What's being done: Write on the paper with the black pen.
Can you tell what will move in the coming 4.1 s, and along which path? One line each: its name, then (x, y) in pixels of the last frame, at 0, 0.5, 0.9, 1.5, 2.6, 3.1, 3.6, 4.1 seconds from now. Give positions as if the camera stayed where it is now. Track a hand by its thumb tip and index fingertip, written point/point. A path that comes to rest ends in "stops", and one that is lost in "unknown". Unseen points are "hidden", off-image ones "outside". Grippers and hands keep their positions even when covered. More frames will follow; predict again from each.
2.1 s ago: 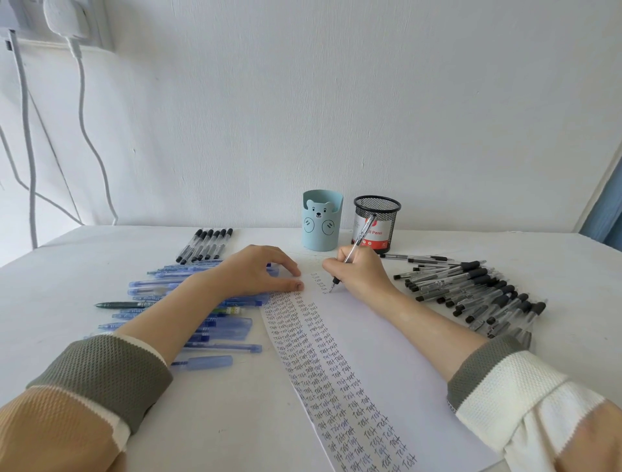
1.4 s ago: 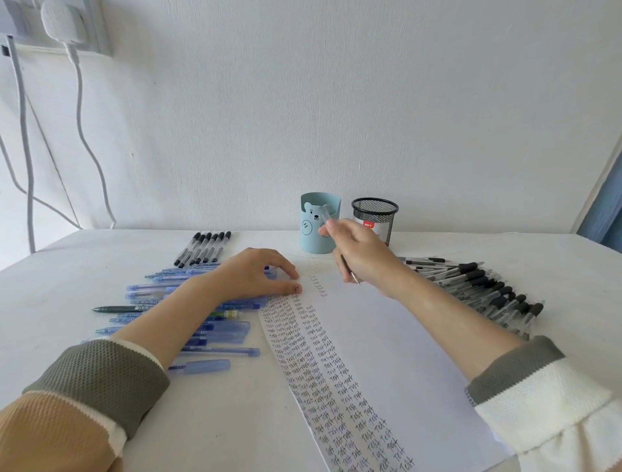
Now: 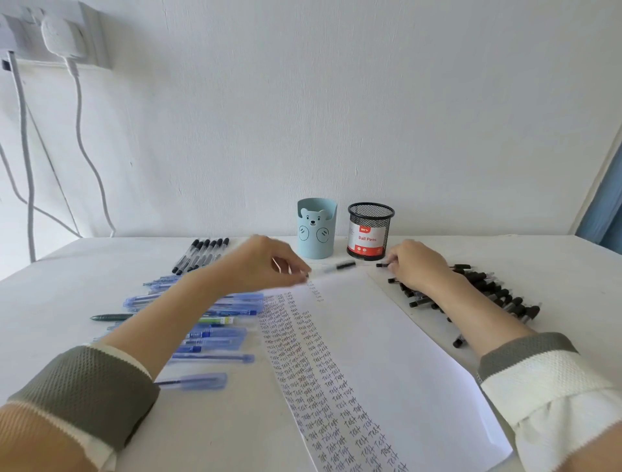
clear pen with black grip: (323, 272) (235, 244) (230, 248) (221, 253) stops
clear pen with black grip: (406, 266) (384, 229) (370, 212) (345, 250) (347, 261) (348, 261) (347, 260) (354, 259)
left hand: (303, 281)/(309, 273) (239, 246)/(231, 250) (230, 254)/(227, 258) (274, 267)/(277, 268) (299, 293)/(301, 289) stops
right hand: (394, 261)/(386, 260) (353, 222)/(355, 224) (333, 212)/(346, 204) (317, 253)/(313, 258) (319, 284)/(332, 289) (321, 281)/(336, 287) (323, 281)/(337, 287) (327, 270)/(333, 286)

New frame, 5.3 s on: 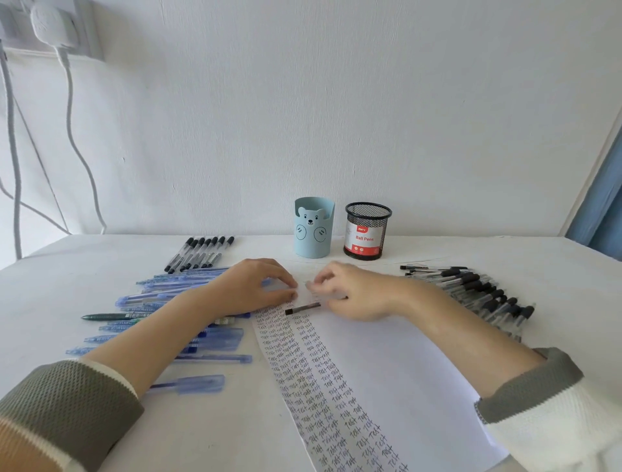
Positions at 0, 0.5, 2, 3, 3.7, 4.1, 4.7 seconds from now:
clear pen with black grip: (322, 304) (327, 302) hidden (225, 252) stops
clear pen with black grip: (432, 268) (429, 267) (378, 227) (347, 261) stops
left hand: (297, 291)/(298, 288) (315, 311)/(324, 298) (250, 245)/(247, 247) (293, 290)/(296, 291) stops
right hand: (325, 296)/(307, 292) (422, 266)/(413, 265) (370, 209)/(343, 222) (316, 284)/(333, 289) (318, 285)/(335, 290) (319, 285)/(337, 289) (324, 283)/(339, 289)

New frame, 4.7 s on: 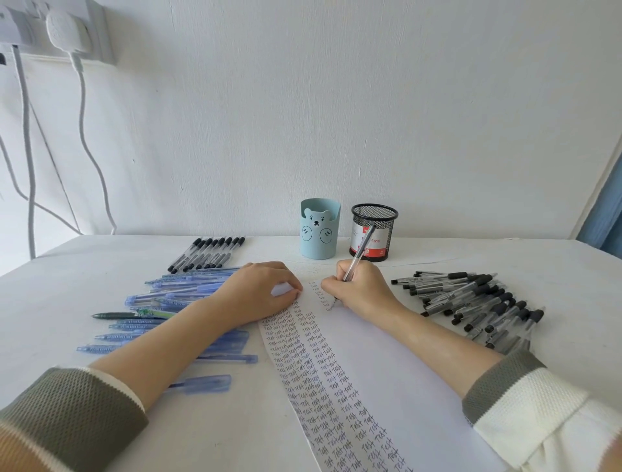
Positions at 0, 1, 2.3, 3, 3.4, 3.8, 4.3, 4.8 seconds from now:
clear pen with black grip: (354, 265) (346, 282) (249, 224) (237, 250) stops
clear pen with black grip: (441, 274) (441, 274) (438, 252) (404, 216) (358, 245) (363, 263) (346, 271) (350, 264)
left hand: (298, 291)/(302, 292) (291, 288)/(304, 291) (246, 228)/(243, 227) (237, 253)/(232, 261) (313, 293)/(311, 290) stops
right hand: (329, 284)/(344, 289) (336, 286)/(324, 280) (416, 237)/(410, 239) (374, 189)/(369, 188) (346, 238)/(324, 242) (324, 278)/(346, 287) (317, 283)/(352, 225) (323, 262)/(344, 226)

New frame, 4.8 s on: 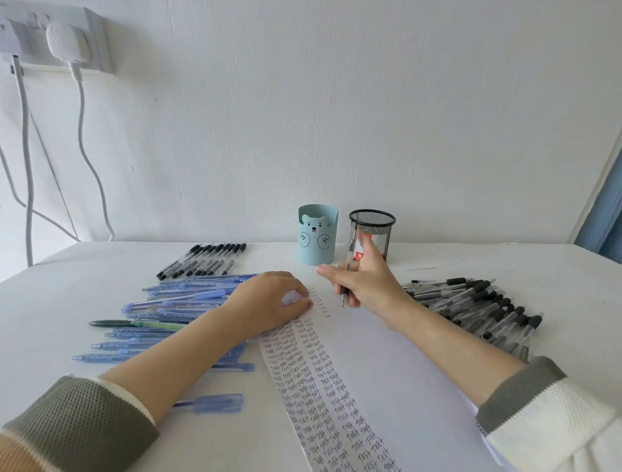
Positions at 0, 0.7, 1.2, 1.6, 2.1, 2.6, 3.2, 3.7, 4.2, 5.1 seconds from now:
clear pen with black grip: (347, 272) (357, 272) (352, 277) (353, 276) (361, 271) (352, 272) (351, 272) (351, 272) (357, 266) (328, 304)
left hand: (311, 300)/(309, 295) (311, 300)/(309, 295) (311, 300)/(309, 295) (311, 300)/(309, 295) (291, 294)/(308, 292) (290, 292)/(309, 291) (289, 291)/(308, 291) (290, 291)/(308, 291) (291, 291)/(308, 291) (274, 290)/(304, 291)
right hand: (320, 269)/(342, 232) (329, 292)/(341, 291) (324, 297)/(335, 296) (325, 298)/(337, 295) (339, 257)/(320, 282) (316, 292)/(334, 310) (317, 292)/(336, 314) (320, 294)/(336, 315) (325, 270)/(332, 307) (323, 304)/(305, 302)

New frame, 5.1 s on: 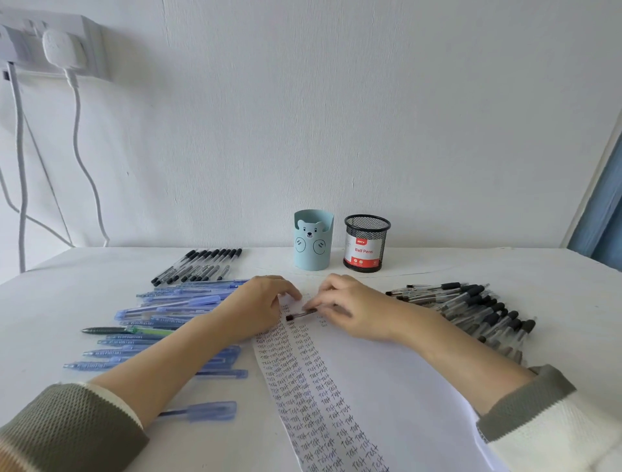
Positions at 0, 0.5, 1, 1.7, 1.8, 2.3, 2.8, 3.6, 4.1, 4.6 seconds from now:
clear pen with black grip: (323, 309) (330, 304) (238, 248) (233, 261) stops
clear pen with black grip: (435, 286) (435, 286) (433, 278) (413, 235) (396, 233) (364, 246) (373, 258) (354, 281) stops
left hand: (269, 295)/(299, 296) (316, 307)/(321, 291) (246, 243)/(239, 242) (221, 263)/(228, 269) (231, 259)/(227, 266) (241, 265)/(208, 253) (247, 260)/(210, 253) (302, 311)/(301, 302) stops
right hand: (318, 309)/(300, 308) (412, 278)/(401, 277) (406, 271)/(408, 275) (361, 234)/(370, 228) (355, 238)/(360, 217) (355, 230)/(338, 239) (335, 260)/(330, 266) (317, 307)/(334, 315) stops

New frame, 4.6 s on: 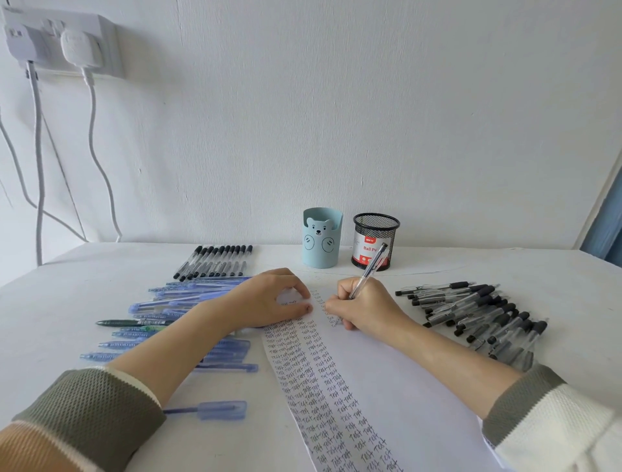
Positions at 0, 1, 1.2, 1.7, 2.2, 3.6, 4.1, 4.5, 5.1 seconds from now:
clear pen with black grip: (363, 278) (372, 271) (363, 262) (334, 295) (337, 314) (200, 260) stops
clear pen with black grip: (444, 286) (444, 286) (444, 286) (444, 286) hidden (394, 240) (373, 279) (362, 280) (360, 282)
left hand: (310, 310)/(308, 301) (310, 307)/(309, 298) (310, 307)/(309, 299) (281, 269)/(277, 273) (332, 303)/(330, 291) (193, 256)/(194, 265) (314, 296)/(323, 293) stops
right hand: (328, 305)/(345, 310) (339, 277)/(350, 301) (344, 241)/(345, 254) (328, 297)/(313, 288) (406, 277)/(382, 263) (351, 237)/(354, 221) (339, 280)/(331, 288) (325, 305)/(342, 317) (326, 307)/(343, 318)

